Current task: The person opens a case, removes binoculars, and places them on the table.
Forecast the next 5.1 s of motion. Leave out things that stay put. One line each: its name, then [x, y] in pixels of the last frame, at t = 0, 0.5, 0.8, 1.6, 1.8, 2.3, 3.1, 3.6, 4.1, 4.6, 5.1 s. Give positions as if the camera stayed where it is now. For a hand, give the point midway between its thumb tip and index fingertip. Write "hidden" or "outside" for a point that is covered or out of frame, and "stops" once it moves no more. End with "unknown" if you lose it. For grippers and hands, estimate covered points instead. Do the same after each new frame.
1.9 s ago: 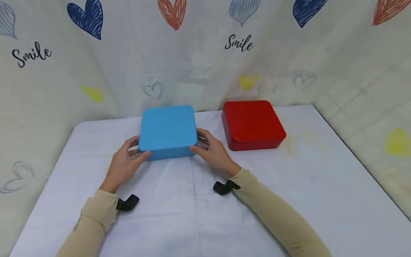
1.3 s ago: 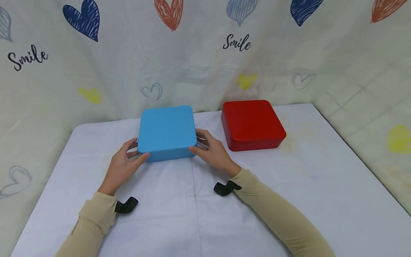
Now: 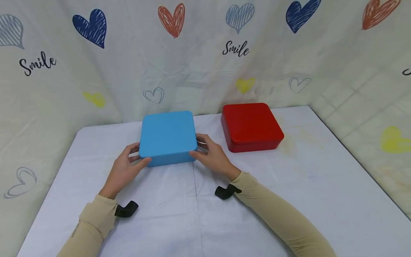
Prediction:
light blue square tin case: [168, 138] [166, 141] [165, 143] [163, 147] [163, 148] [163, 150] [163, 153] [163, 156] [163, 158] [163, 160] [163, 162]
right hand: [198, 143] [195, 147] [195, 150] [194, 155] [194, 156] [194, 157] [194, 162] [194, 165] [195, 167] [195, 169] [196, 172]

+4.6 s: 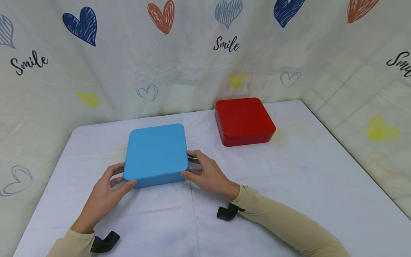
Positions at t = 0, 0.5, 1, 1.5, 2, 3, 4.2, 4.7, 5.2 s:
light blue square tin case: [157, 155] [156, 157] [155, 160] [153, 163] [150, 166] [149, 174] stops
left hand: [135, 170] [135, 174] [133, 176] [130, 180] [127, 184] [125, 194] [116, 186] [116, 168] [117, 157]
right hand: [189, 163] [189, 166] [188, 169] [186, 173] [184, 177] [184, 185] [187, 179] [188, 165] [185, 154]

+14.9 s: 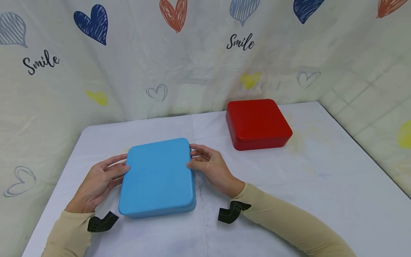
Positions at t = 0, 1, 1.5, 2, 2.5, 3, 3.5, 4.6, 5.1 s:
light blue square tin case: [157, 177] [157, 177] [157, 177] [157, 179] [157, 180] [157, 183] [157, 186] [156, 184] [156, 182]
left hand: [132, 161] [132, 161] [131, 161] [133, 164] [133, 166] [133, 170] [132, 172] [128, 168] [130, 161]

